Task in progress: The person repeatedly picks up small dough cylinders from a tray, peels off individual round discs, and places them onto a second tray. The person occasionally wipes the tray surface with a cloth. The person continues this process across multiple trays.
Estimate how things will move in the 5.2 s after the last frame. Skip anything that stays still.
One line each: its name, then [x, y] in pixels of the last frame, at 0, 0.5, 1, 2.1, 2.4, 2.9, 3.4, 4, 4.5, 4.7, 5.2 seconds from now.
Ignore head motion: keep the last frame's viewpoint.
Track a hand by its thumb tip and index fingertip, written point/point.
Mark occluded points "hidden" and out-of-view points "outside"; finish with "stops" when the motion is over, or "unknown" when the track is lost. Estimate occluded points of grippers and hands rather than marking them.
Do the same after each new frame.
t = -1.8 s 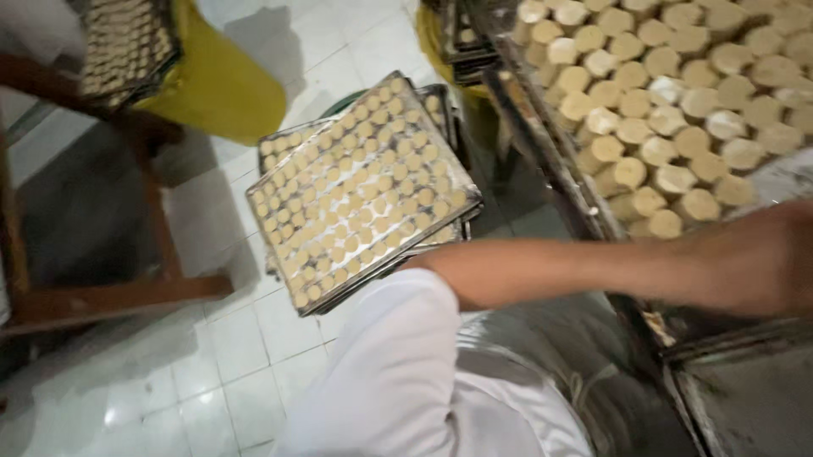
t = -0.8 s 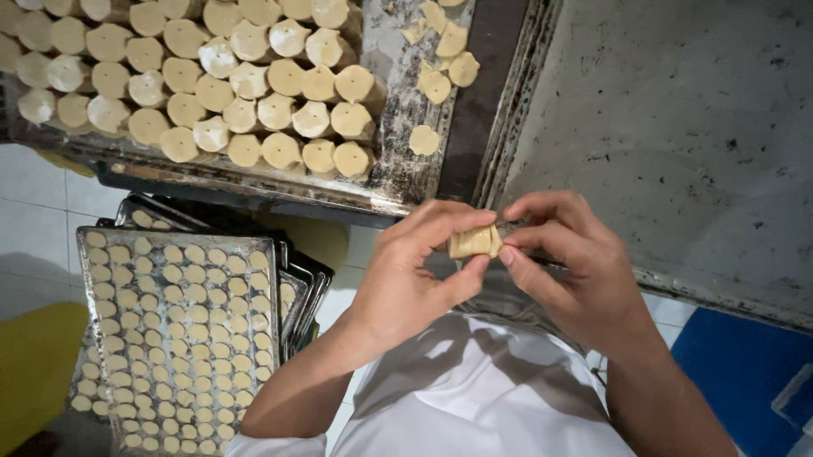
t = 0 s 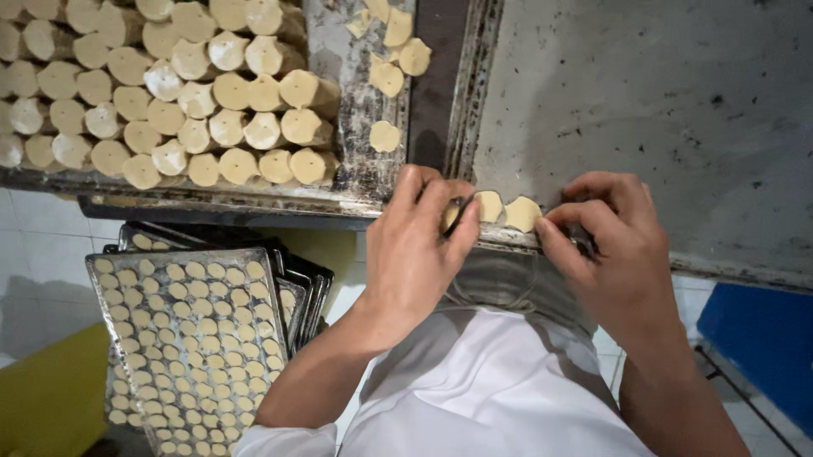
stack of dough discs: [452, 216] [504, 224] [527, 222] [664, 221] [679, 221] [720, 223] [760, 241] [804, 231] outside outside outside
round dough disc: [522, 213] hidden hidden [484, 210] stops
left hand: [478, 209]/[467, 192] [510, 250]/[525, 200] [533, 245]/[545, 199] [659, 243]/[680, 205] [674, 242]/[699, 202] [717, 243]/[744, 209] [752, 255]/[777, 223] [798, 249]/outside [807, 257]/outside outside outside
right hand: [540, 228]/[553, 219] [528, 246]/[538, 228] [567, 231]/[585, 225] [664, 249]/[673, 238] [701, 239]/[715, 233] [731, 246]/[753, 237] [743, 266]/[760, 253] [802, 252]/outside [799, 262]/outside outside outside

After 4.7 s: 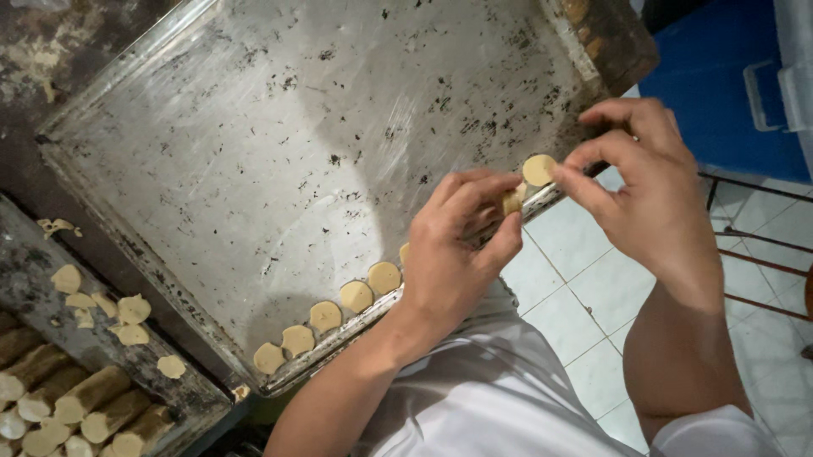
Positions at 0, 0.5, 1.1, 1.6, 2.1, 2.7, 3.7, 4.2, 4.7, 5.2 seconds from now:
stack of dough discs: [513, 199] [547, 187] [514, 191] [310, 302] [206, 373] [211, 375] [265, 343] hidden hidden hidden
stack of dough discs: hidden hidden hidden hidden hidden hidden hidden hidden [85, 387] [304, 314]
round dough disc: hidden [575, 153] [557, 187] stops
round dough disc: hidden hidden [599, 134] [557, 199] stops
left hand: [521, 215]/[520, 177] [552, 208]/[558, 164] [517, 210]/[523, 164] [321, 322]/[306, 309] [220, 388]/[206, 387] [225, 392]/[217, 385] [274, 363]/[269, 349] [85, 381]/[49, 361] [113, 395]/[93, 374] [327, 331]/[306, 289]
right hand: [554, 182]/[567, 168] [587, 160]/[599, 148] [610, 133]/[627, 126] [429, 227]/[431, 211] [218, 377]/[219, 363] [269, 333]/[269, 321] [323, 299]/[326, 287] [351, 271]/[360, 261] [343, 277]/[351, 268] [342, 317]/[339, 299]

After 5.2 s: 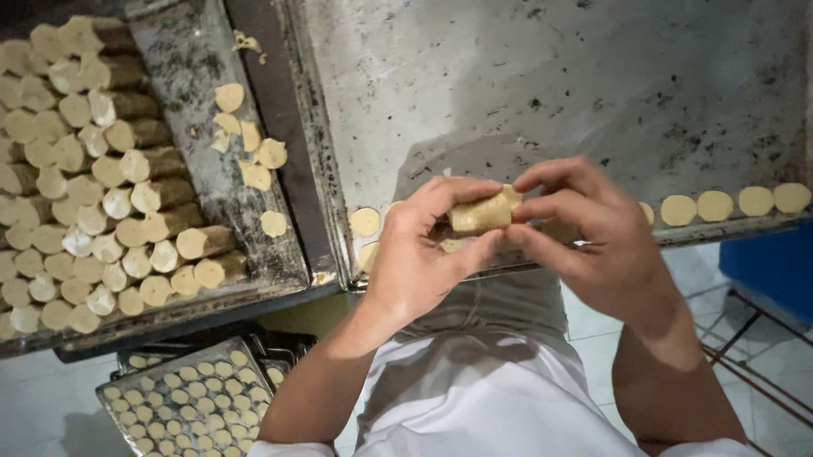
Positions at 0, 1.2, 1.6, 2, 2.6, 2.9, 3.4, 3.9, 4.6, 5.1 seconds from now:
stack of dough discs: [480, 212] [462, 218] [463, 240] [225, 235] [490, 215] [498, 209] [500, 216] [494, 212] [559, 206] [535, 225]
round dough disc: hidden [542, 185] [525, 205] [536, 190] [538, 191] stops
left hand: [496, 237]/[495, 188] [496, 234]/[492, 199] [499, 233]/[498, 222] [272, 205]/[257, 210] [501, 236]/[502, 190] [515, 228]/[512, 184] [515, 235]/[515, 195] [513, 230]/[510, 189] [578, 220]/[581, 183] [580, 212]/[571, 216]
right hand: [513, 231]/[516, 212] [561, 197]/[566, 185] [542, 223]/[546, 215] [572, 207]/[576, 188] [524, 233]/[532, 208] [529, 234]/[536, 216] [561, 193]/[571, 177] [536, 218]/[544, 203] [620, 200]/[626, 192] [622, 191]/[639, 183]

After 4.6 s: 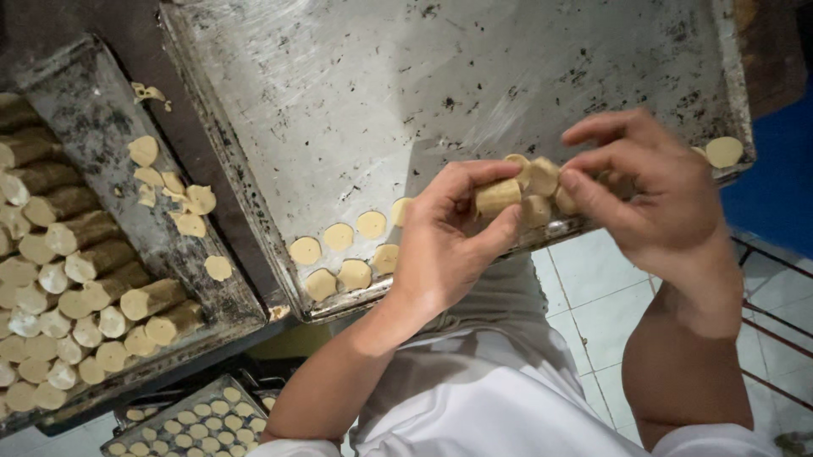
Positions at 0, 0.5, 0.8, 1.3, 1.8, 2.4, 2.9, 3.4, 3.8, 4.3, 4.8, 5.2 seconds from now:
stack of dough discs: [498, 197] [478, 219] [551, 183] [569, 176] [593, 170] [598, 169] [592, 170] [592, 176] [456, 206] [343, 249] [271, 255] [267, 250]
left hand: [518, 209]/[517, 170] [519, 200]/[514, 204] [562, 194]/[566, 163] [581, 195]/[579, 151] [607, 185]/[608, 142] [609, 188]/[611, 145] [606, 191]/[611, 142] [601, 191]/[603, 148] [466, 226]/[464, 179] [355, 271]/[340, 234] [284, 267]/[263, 236] [282, 266]/[261, 234]
right hand: [562, 179]/[568, 169] [564, 169]/[580, 158] [602, 157]/[616, 151] [608, 171]/[618, 150] [639, 162]/[661, 149] [632, 176]/[645, 152] [744, 134]/[748, 133] [654, 152]/[660, 144] [711, 118]/[722, 119] [339, 233]/[320, 179] [293, 255]/[294, 246] [306, 249]/[307, 234]

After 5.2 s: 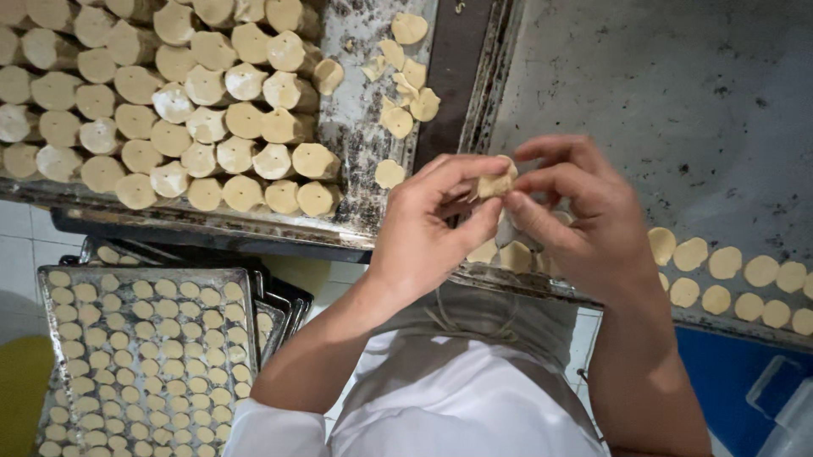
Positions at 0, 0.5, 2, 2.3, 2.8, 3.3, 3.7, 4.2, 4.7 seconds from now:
stack of dough discs: [493, 184] [502, 186] hidden hidden hidden hidden hidden hidden [523, 194]
left hand: [496, 206]/[502, 166] [505, 208]/[512, 167] [496, 214]/[501, 204] [496, 220]/[501, 207] [490, 223]/[494, 207] [461, 211]/[468, 200] [511, 232]/[514, 205] [541, 219]/[564, 174] [524, 218]/[535, 179]
right hand: [515, 204]/[517, 191] [550, 189]/[561, 181] [522, 216]/[520, 209] [520, 220]/[518, 211] [508, 217]/[512, 208] [588, 161]/[598, 158] [548, 198]/[550, 198] [587, 187]/[603, 186] [571, 223]/[597, 195]

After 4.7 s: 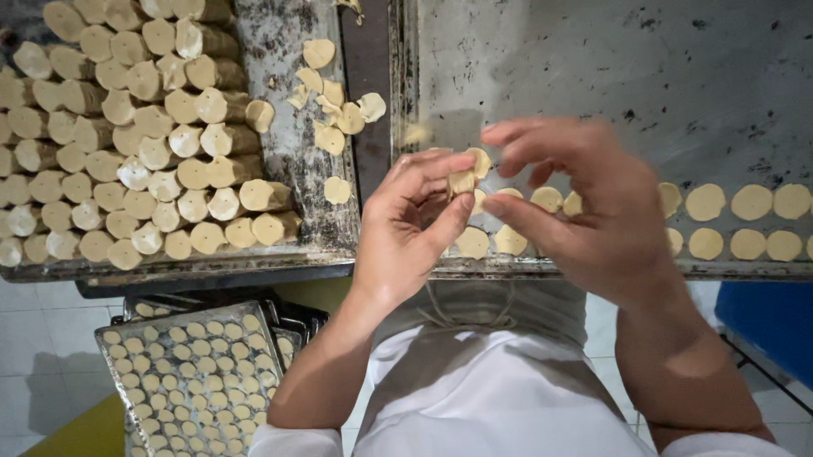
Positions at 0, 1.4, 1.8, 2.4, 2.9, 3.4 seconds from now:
stack of dough discs: [461, 182] [525, 170] [452, 159] [336, 142] [498, 169] hidden
left hand: [468, 204]/[469, 164] [527, 189]/[532, 151] [521, 193]/[531, 179] [354, 160]/[346, 127] [504, 191]/[507, 147] [514, 204]/[516, 189]
right hand: [496, 202]/[517, 169] [548, 176]/[558, 153] [549, 183]/[558, 174] [552, 165]/[561, 156] [540, 179]/[554, 167] [539, 198]/[540, 193]

